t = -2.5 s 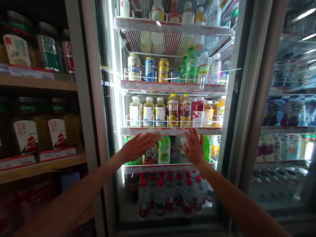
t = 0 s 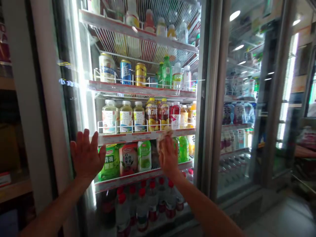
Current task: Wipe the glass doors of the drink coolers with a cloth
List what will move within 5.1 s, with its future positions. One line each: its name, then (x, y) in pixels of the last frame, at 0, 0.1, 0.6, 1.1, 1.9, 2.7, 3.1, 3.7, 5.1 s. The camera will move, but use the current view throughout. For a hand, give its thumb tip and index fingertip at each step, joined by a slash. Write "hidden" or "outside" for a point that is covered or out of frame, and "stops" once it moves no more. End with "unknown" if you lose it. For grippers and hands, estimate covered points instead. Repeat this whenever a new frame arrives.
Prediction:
crumpled beige cloth: (165, 136) (151, 146) (153, 162) (160, 146) (116, 158) (99, 189) (124, 179) (169, 126) (170, 140)
right hand: (163, 152)/(164, 139) (156, 159)/(151, 148) (163, 172)/(155, 164) (161, 158)/(159, 147) (123, 168)/(113, 161) (114, 188)/(101, 186) (132, 184)/(122, 181) (163, 146)/(164, 135) (169, 155)/(166, 144)

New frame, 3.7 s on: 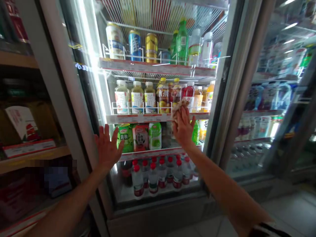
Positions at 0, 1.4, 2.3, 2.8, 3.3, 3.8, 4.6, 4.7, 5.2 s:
crumpled beige cloth: (181, 108) (181, 122) (127, 155) (129, 166) (157, 135) (178, 127) (212, 129) (201, 128) (142, 151)
left hand: (124, 140)/(118, 128) (123, 150)/(122, 137) (109, 158)/(110, 144) (110, 163)/(114, 150) (131, 157)/(135, 146) (142, 157)/(147, 146) (134, 160)/(137, 147) (131, 162)/(136, 149) (112, 170)/(115, 156)
right hand: (174, 128)/(175, 117) (179, 137)/(177, 126) (134, 160)/(124, 154) (137, 169)/(127, 165) (161, 149)/(154, 142) (176, 144)/(173, 134) (202, 139)/(206, 129) (192, 141)/(194, 131) (151, 160)/(140, 153)

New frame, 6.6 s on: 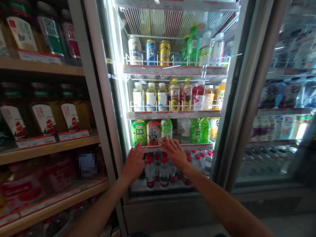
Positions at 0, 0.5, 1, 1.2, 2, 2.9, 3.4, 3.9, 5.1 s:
crumpled beige cloth: (163, 141) (182, 129) (207, 132) (211, 135) (202, 123) (163, 110) (138, 96) (151, 81) (129, 66)
left hand: (142, 159)/(146, 147) (155, 154)/(159, 143) (166, 144)/(169, 133) (165, 145)/(169, 135) (150, 136)/(149, 122) (131, 138)/(129, 126) (147, 111)/(143, 98) (160, 93)/(157, 80) (147, 81)/(146, 67)
right hand: (168, 152)/(160, 145) (183, 145)/(180, 135) (200, 141)/(203, 131) (205, 142)/(208, 132) (198, 132)/(197, 122) (164, 128)/(159, 116) (142, 113)/(138, 99) (188, 108)/(189, 96) (189, 108)/(190, 95)

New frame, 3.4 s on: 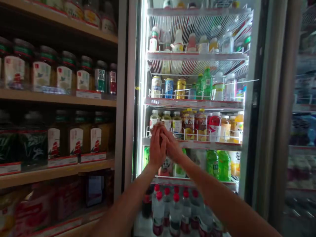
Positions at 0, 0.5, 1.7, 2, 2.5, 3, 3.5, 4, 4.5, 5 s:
crumpled beige cloth: (159, 127) (171, 113) (154, 102) (187, 117) (164, 102) (175, 103) (188, 103) (220, 117) (211, 125) (172, 110)
left hand: (166, 142)/(163, 130) (178, 124)/(177, 113) (167, 113)/(168, 102) (180, 124)/(187, 116) (172, 116)/(174, 106) (182, 116)/(184, 106) (187, 115)/(190, 106) (209, 122)/(216, 114) (197, 128)/(206, 121) (174, 123)/(177, 112)
right hand: (160, 142)/(159, 130) (206, 140)/(208, 129) (208, 140)/(209, 128) (208, 140)/(209, 129) (208, 141)/(210, 129) (208, 141)/(209, 129) (208, 141)/(214, 129) (227, 135)/(236, 124) stops

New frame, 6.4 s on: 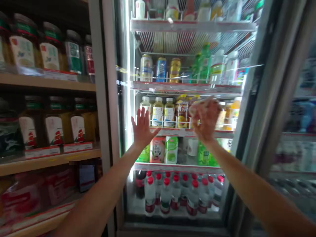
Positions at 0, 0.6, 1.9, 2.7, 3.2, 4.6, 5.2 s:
crumpled beige cloth: (201, 107) (192, 116) (215, 130) (218, 135) (235, 140) (181, 157) (206, 142)
left hand: (162, 129)/(148, 110) (161, 127)/(148, 109) (160, 132)/(151, 116) (161, 142)/(153, 127) (161, 141)/(153, 127) (158, 146)/(154, 132) (159, 150)/(154, 135)
right hand: (199, 118)/(203, 108) (196, 123)/(193, 114) (207, 139)/(207, 129) (209, 145)/(208, 136) (215, 147)/(217, 136) (183, 163)/(176, 158) (205, 151)/(198, 144)

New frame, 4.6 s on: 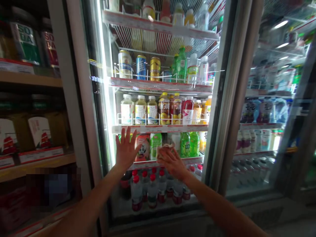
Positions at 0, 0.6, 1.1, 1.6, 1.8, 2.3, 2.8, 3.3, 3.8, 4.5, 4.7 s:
crumpled beige cloth: (164, 152) (186, 135) (208, 140) (190, 141) (165, 167) (147, 138) (125, 128) (149, 135) (151, 130) (115, 110) (157, 124)
left hand: (141, 143)/(136, 130) (142, 148)/(137, 133) (145, 151)/(137, 135) (144, 163)/(140, 150) (142, 166)/(141, 153) (157, 148)/(154, 135) (140, 137)/(137, 124) (151, 149)/(156, 139) (152, 141)/(159, 132) (130, 118)/(125, 105) (153, 133)/(162, 126)
right hand: (166, 157)/(159, 153) (184, 144)/(179, 138) (200, 150)/(200, 142) (184, 154)/(181, 145) (166, 172)/(159, 167) (150, 152)/(148, 141) (173, 140)/(169, 131) stops

